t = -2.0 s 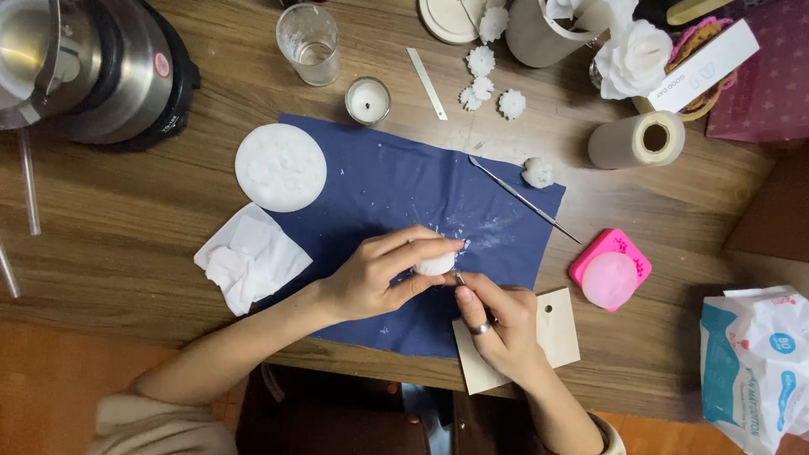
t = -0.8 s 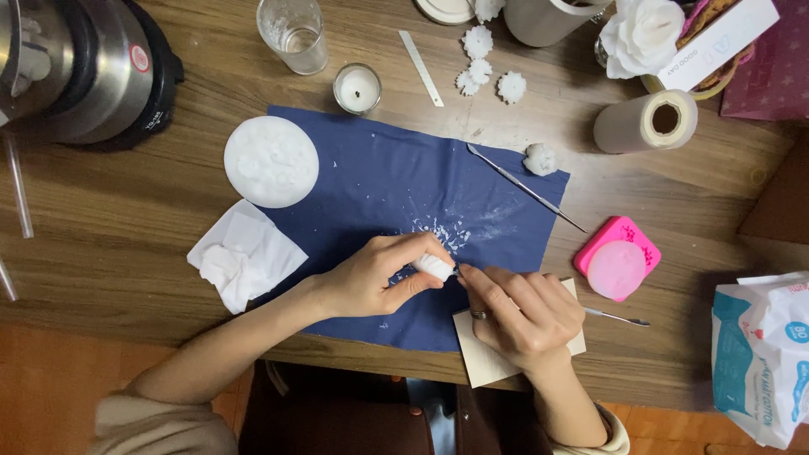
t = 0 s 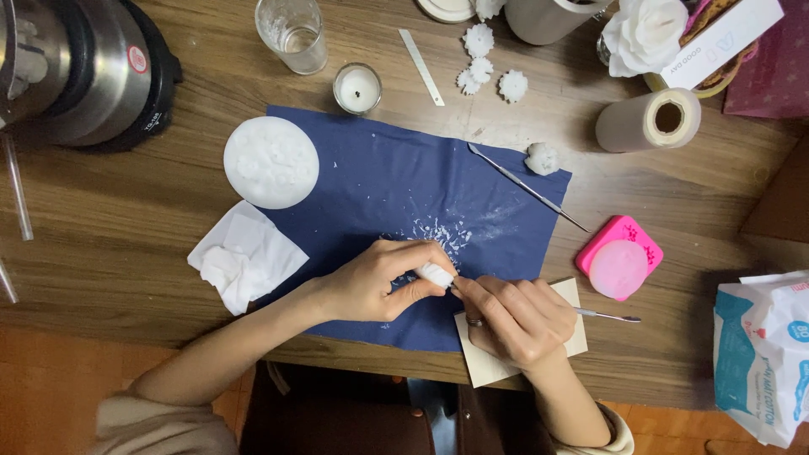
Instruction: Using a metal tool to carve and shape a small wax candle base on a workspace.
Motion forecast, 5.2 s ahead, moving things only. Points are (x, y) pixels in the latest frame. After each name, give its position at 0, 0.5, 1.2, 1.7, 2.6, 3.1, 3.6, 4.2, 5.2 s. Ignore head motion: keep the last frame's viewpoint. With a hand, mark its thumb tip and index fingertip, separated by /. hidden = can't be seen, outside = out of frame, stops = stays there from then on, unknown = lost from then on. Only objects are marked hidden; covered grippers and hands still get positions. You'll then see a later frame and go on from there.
right hand: (481, 285)/(462, 287) (484, 289)/(462, 289) (460, 296)/(475, 298) (480, 275)/(476, 278) (475, 283)/(464, 286) (478, 288)/(473, 287) (478, 277)/(470, 282) (475, 285)/(463, 289) (473, 282)/(460, 288)

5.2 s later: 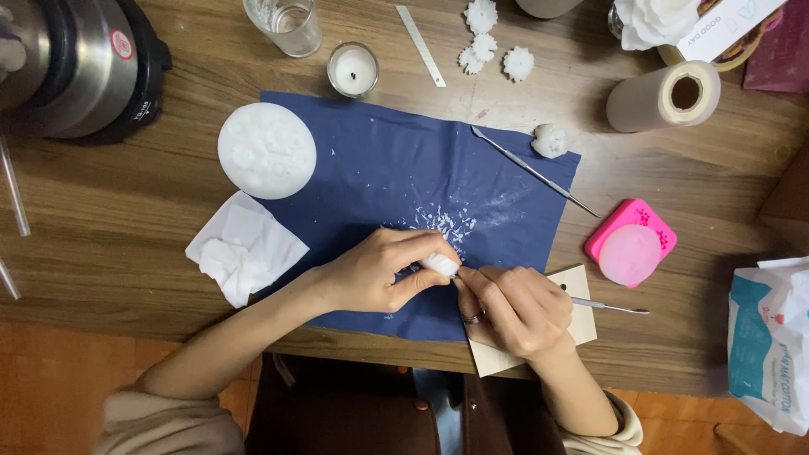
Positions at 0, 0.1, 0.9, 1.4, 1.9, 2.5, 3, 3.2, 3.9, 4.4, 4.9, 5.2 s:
left hand: (449, 273)/(455, 267) (448, 274)/(455, 265) (443, 265)/(457, 249) (447, 273)/(457, 258) (448, 273)/(455, 263) (450, 273)/(454, 262) (450, 272)/(454, 262) (450, 271)/(455, 262) (449, 268)/(456, 258) (450, 267)/(457, 257) stops
right hand: (480, 271)/(466, 277) (479, 272)/(463, 280) (485, 264)/(476, 267) (491, 260)/(478, 269) (496, 281)/(470, 270) (493, 277)/(471, 274) (491, 274)/(467, 273) (494, 274)/(469, 274) (492, 274)/(468, 272) (489, 279)/(468, 272) stops

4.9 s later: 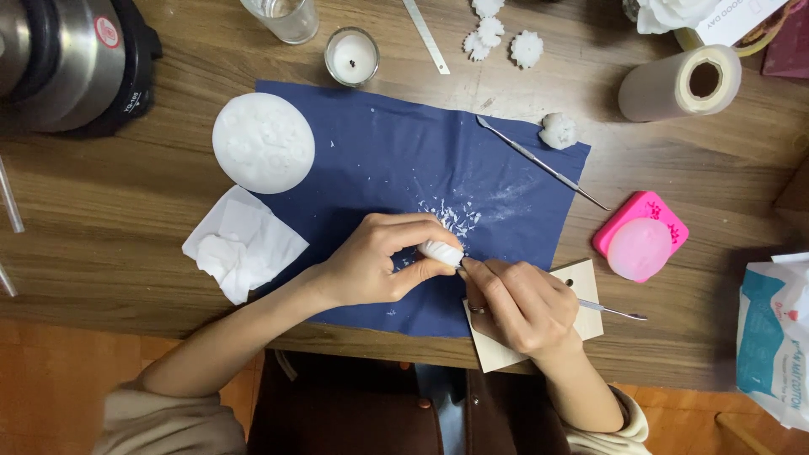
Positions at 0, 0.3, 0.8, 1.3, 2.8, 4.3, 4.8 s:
left hand: (453, 264)/(460, 252) (456, 270)/(466, 250) (442, 253)/(456, 235) (445, 261)/(458, 244) (451, 269)/(460, 247) (453, 267)/(463, 247) (452, 267)/(458, 240)
right hand: (496, 276)/(472, 268) (491, 277)/(471, 272) (489, 262)/(477, 268) (485, 256)/(478, 259) (481, 272)/(470, 272) (488, 275)/(468, 270) (478, 279)/(480, 280)

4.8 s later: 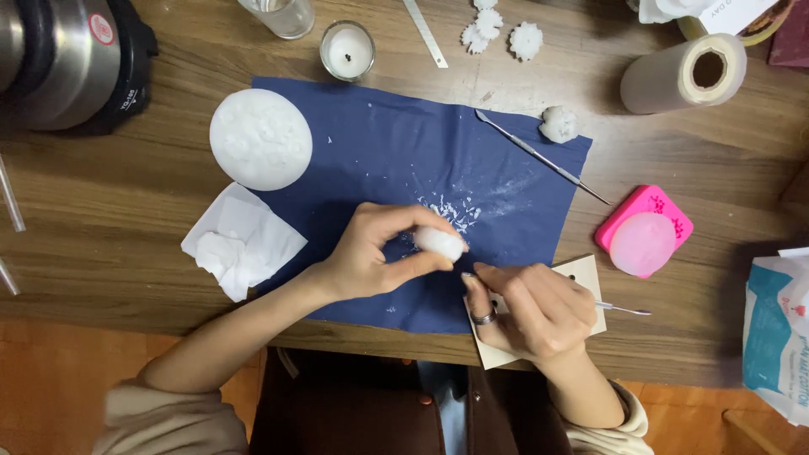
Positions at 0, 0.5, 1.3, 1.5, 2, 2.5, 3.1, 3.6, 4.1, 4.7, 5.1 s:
small white ridged wax candle: (439, 243) (431, 234) (437, 245) (438, 248) (440, 253) (444, 257) (442, 259) (441, 259) (437, 261) (437, 266) (435, 273)
double-ended metal carving tool: (556, 296) (554, 285) (556, 279) (547, 278) (520, 281) (515, 282) (519, 282) (514, 287) (533, 286) (530, 287) (520, 286)
left hand: (451, 263)/(457, 236) (446, 253)/(458, 231) (449, 257)/(460, 238) (449, 264)/(462, 243) (455, 271)/(464, 251) (453, 273)/(449, 259) (453, 273)/(443, 261) (451, 270)/(444, 259) (444, 278)/(459, 254) (448, 284)/(462, 261) (449, 290)/(461, 268)
right hand: (477, 274)/(479, 276) (500, 260)/(465, 255) (496, 253)/(485, 256) (489, 254)/(480, 255) (477, 267)/(473, 269) (473, 269)/(472, 273) (476, 267)/(478, 269) (463, 281)/(469, 278) (475, 271)/(475, 276) (482, 271)/(471, 282) (469, 279)/(469, 286)

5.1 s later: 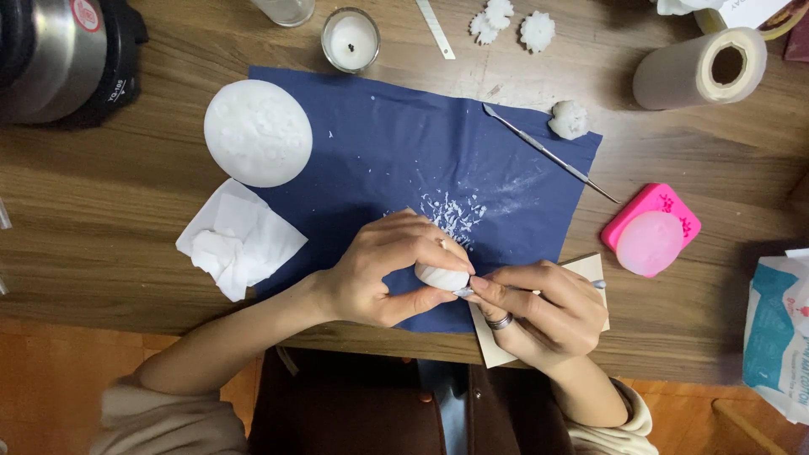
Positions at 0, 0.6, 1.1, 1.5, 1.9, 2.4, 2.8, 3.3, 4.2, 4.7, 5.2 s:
small white ridged wax candle: (442, 274) (448, 274) (443, 258) (445, 256) (446, 253) (443, 253) (444, 250) (445, 242) (451, 253) stops
double-ended metal carving tool: (531, 288) (533, 286) (567, 276) (585, 281) (571, 295) (580, 290) (568, 294) (567, 280) (575, 281) (583, 295) (574, 295)
left hand: (457, 292)/(470, 270) (463, 288)/(468, 275) (456, 272)/(470, 253) (462, 274)/(471, 252) (461, 267)/(468, 251) (461, 266)/(468, 249) (460, 264)/(467, 246) (440, 244)/(463, 238) (459, 268)/(476, 246) (456, 265)/(466, 247) (460, 260)/(469, 244)
right hand: (478, 281)/(477, 287) (479, 277)/(484, 282) (532, 255)/(496, 262) (540, 260)/(493, 256) (524, 271)/(478, 265) (528, 267)/(485, 257) (510, 269)/(475, 263) (497, 251)/(492, 255) (517, 251)/(498, 261) (513, 255)/(491, 258) (503, 251)/(487, 260)

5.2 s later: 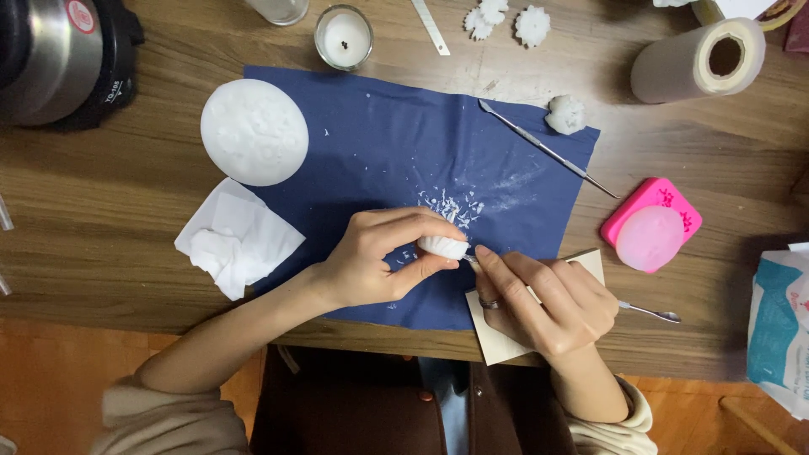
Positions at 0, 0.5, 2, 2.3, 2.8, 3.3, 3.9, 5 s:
left hand: (457, 257)/(465, 240) (455, 252)/(465, 234) (453, 263)/(460, 236) (459, 267)/(471, 248) (454, 273)/(469, 248) (455, 276)/(467, 251) stops
right hand: (499, 246)/(484, 256) (526, 252)/(498, 253) (495, 261)/(492, 257) (491, 255)/(487, 256) (488, 254)/(479, 262) (493, 255)/(477, 262) (493, 257)/(477, 262) (490, 283)/(493, 272)

